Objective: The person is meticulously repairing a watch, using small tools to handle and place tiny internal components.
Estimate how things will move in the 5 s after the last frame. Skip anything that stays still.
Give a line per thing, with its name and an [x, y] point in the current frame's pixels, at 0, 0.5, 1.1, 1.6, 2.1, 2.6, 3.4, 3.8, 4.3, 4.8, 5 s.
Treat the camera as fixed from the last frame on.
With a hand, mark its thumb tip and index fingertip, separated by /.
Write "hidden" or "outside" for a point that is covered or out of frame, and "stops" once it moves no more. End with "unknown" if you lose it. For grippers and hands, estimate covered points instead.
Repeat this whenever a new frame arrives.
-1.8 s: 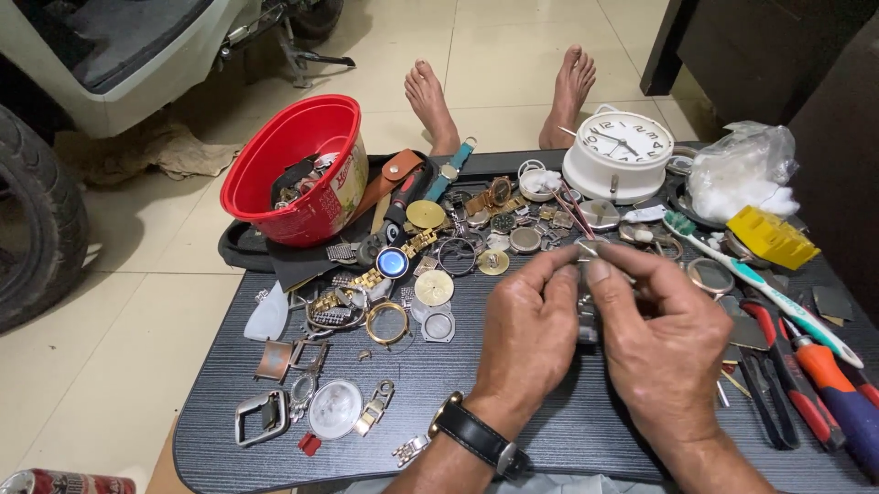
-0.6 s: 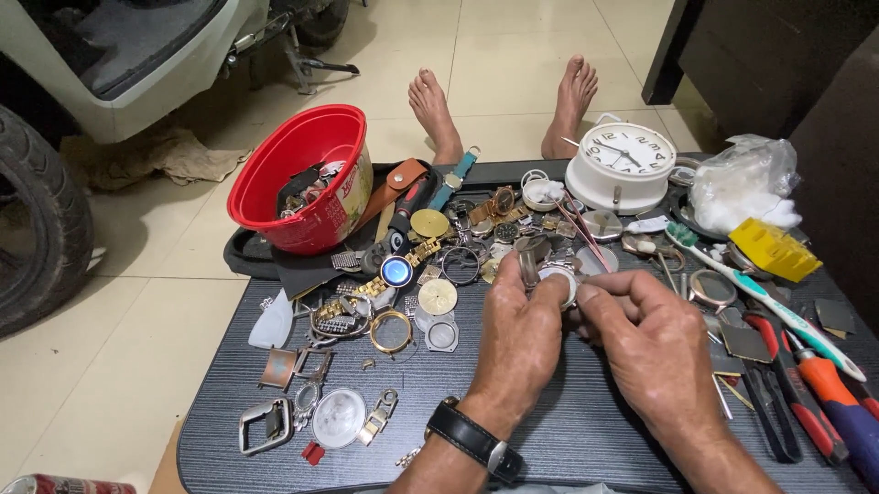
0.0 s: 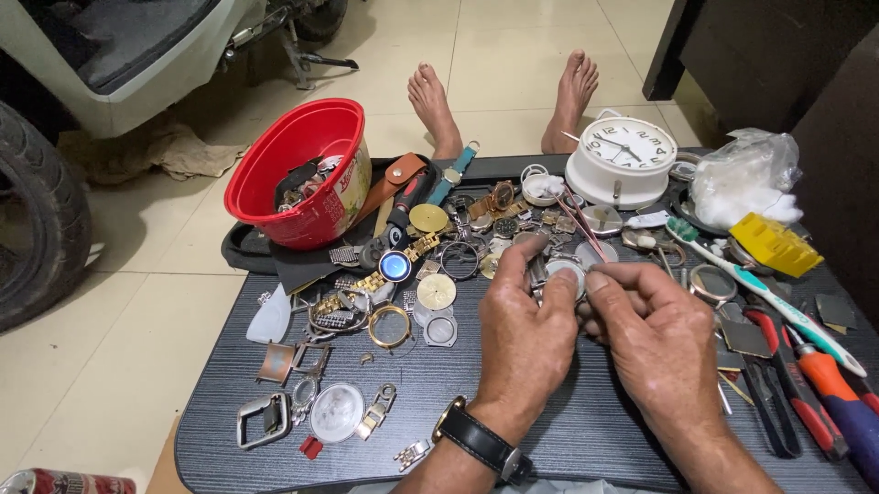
right hand: [595, 289]/[588, 278] [592, 290]/[589, 293] [592, 292]/[592, 296] [593, 292]/[590, 299] [594, 298]/[592, 302] [595, 297]/[592, 298] [596, 295]/[594, 298] [595, 292]/[592, 298] [592, 299]/[592, 303] [591, 299]/[592, 311] [594, 292]/[591, 297]

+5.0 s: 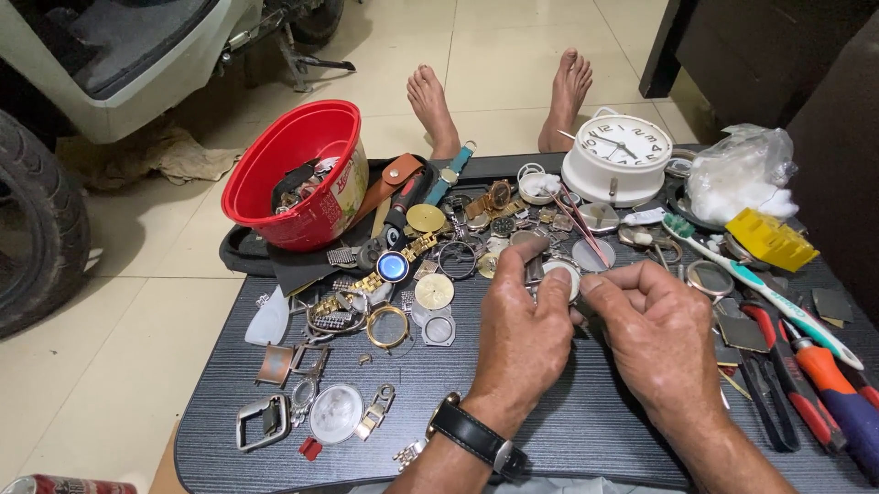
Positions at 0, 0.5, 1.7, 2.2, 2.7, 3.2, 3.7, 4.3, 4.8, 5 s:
left hand: [562, 278]/[549, 241] [556, 275]/[531, 235] [554, 272]/[533, 235] [554, 275]/[530, 232] [560, 281]/[551, 239] [566, 289]/[570, 241] [553, 271]/[531, 237] [547, 274]/[527, 238] [553, 275]/[535, 235] [552, 275]/[536, 238]
right hand: [592, 289]/[589, 294] [586, 294]/[587, 297] [582, 295]/[586, 306] [583, 299]/[587, 314] [592, 289]/[591, 300] [594, 286]/[589, 300] [580, 302]/[584, 315] [578, 302]/[581, 315] [585, 292]/[587, 301] [587, 291]/[586, 303]

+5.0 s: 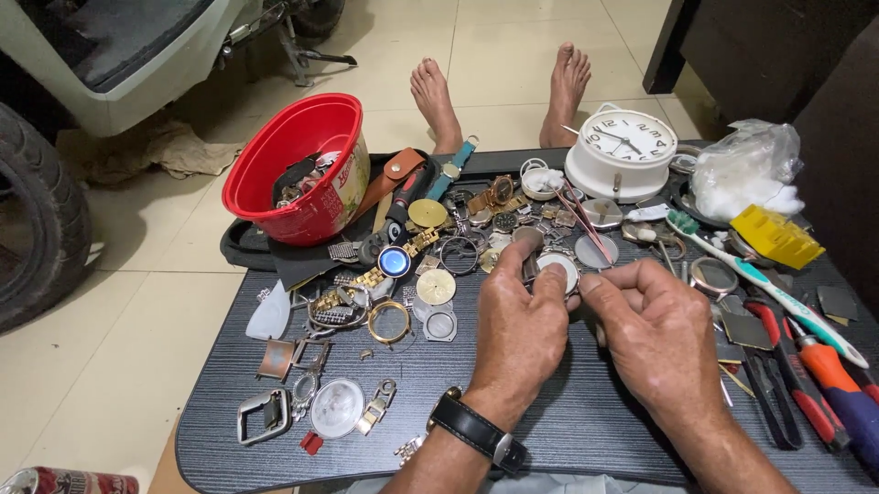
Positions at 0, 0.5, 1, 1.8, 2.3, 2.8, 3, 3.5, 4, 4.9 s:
silver wristwatch with metal bracelet: [555, 272] [562, 278] [553, 268] [553, 266] [566, 261] [579, 261] [580, 262] [604, 283] [575, 272] [562, 267]
small thin metal screwdriver: hidden hidden hidden hidden [620, 281] [628, 276] [635, 272] [629, 266] [630, 257] [598, 276]
left hand: [557, 271]/[540, 234] [566, 278]/[556, 240] [550, 268]/[532, 233] [558, 263]/[538, 231] [555, 266]/[553, 224] [569, 266]/[575, 242] [577, 263]/[553, 228] [592, 267]/[574, 271] [561, 263]/[554, 252] [547, 262]/[543, 237]
right hand: [591, 288]/[590, 300] [595, 287]/[591, 295] [587, 300]/[590, 314] [577, 308]/[578, 319] [590, 287]/[596, 273] [597, 292]/[605, 259] [610, 289]/[606, 255] [640, 277]/[624, 253] [645, 272]/[644, 252] [605, 294]/[599, 291]

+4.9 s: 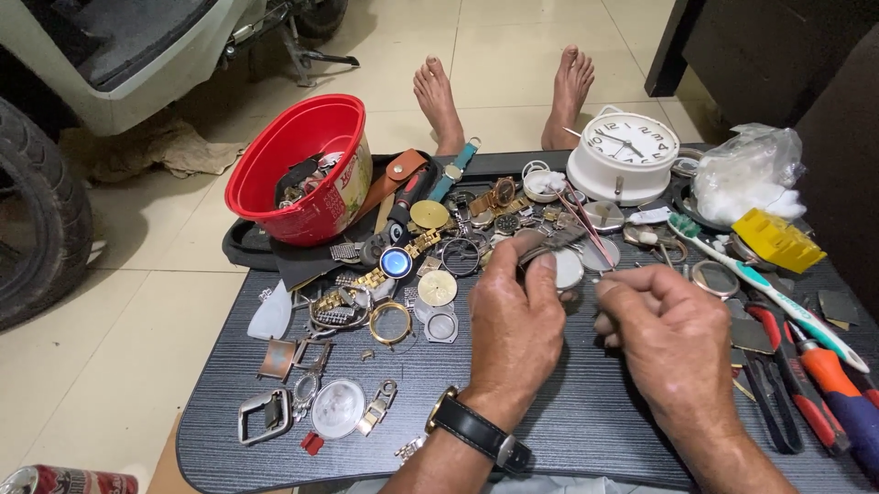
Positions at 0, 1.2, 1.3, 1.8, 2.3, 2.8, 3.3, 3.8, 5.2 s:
small thin metal screwdriver: [599, 277] [585, 274] [582, 276] [583, 272] [584, 270] [577, 281] stops
left hand: [547, 264]/[544, 239] [558, 263]/[545, 245] [551, 261]/[541, 243] [558, 267]/[552, 249] [562, 272]/[564, 257] [551, 261]/[536, 237] [549, 264]/[545, 241] [549, 264]/[549, 243] [552, 269]/[552, 247]
right hand: [606, 296]/[599, 293] [598, 292]/[591, 290] [597, 293]/[589, 293] [595, 289]/[589, 293] [596, 289]/[591, 294] [589, 297]/[586, 306] stops

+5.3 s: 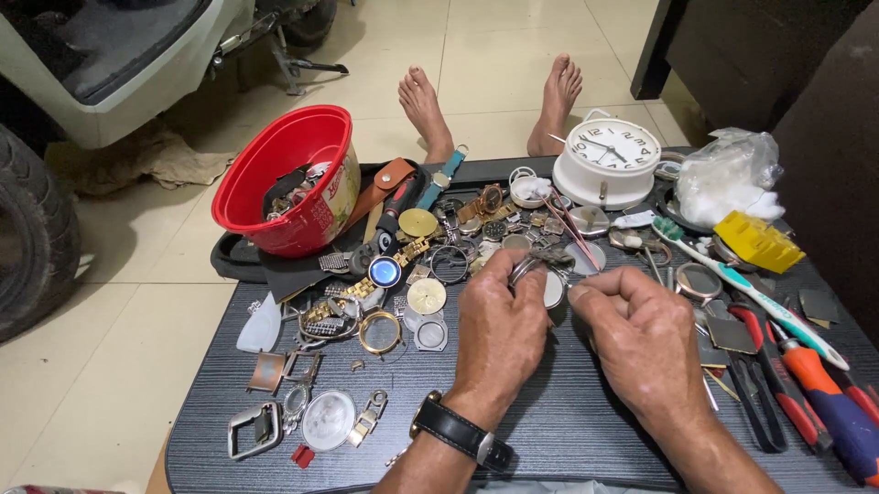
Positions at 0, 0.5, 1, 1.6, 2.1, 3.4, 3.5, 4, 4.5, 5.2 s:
silver wristwatch with metal bracelet: [547, 287] [549, 285] [544, 274] [540, 273] [533, 266] [537, 271] [538, 270] [538, 274] [545, 281] [544, 282]
left hand: [540, 276]/[535, 250] [545, 277]/[542, 258] [548, 274]/[527, 247] [540, 268]/[524, 246] [525, 257]/[510, 253] [532, 262]/[524, 253] [533, 261]/[527, 255] [533, 265]/[527, 256] [543, 273]/[546, 261] [545, 269]/[536, 262]

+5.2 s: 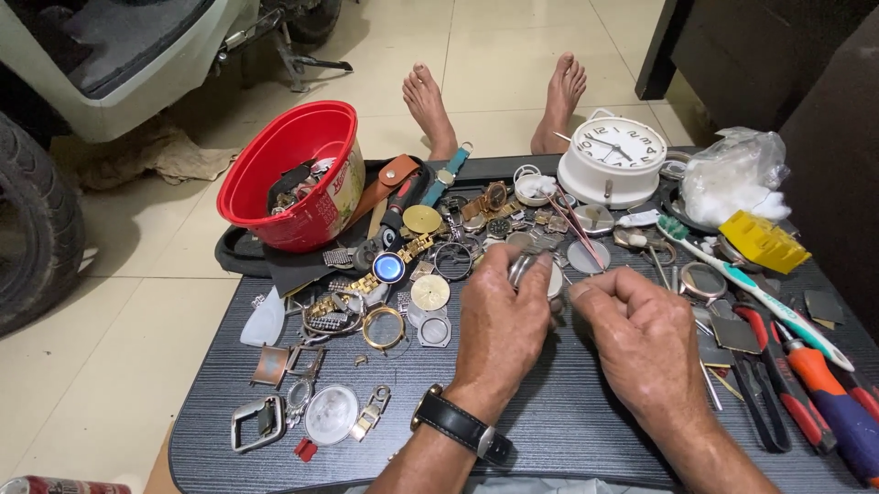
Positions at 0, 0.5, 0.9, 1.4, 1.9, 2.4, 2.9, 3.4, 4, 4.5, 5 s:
left hand: [548, 266]/[539, 259] [555, 269]/[539, 246] [540, 262]/[520, 242] [562, 270]/[539, 250] [531, 255]/[524, 258] [531, 256]/[523, 260] [533, 257]/[524, 256] [540, 259]/[528, 255] [548, 269]/[531, 240] [534, 269]/[517, 231] [534, 264]/[518, 237]

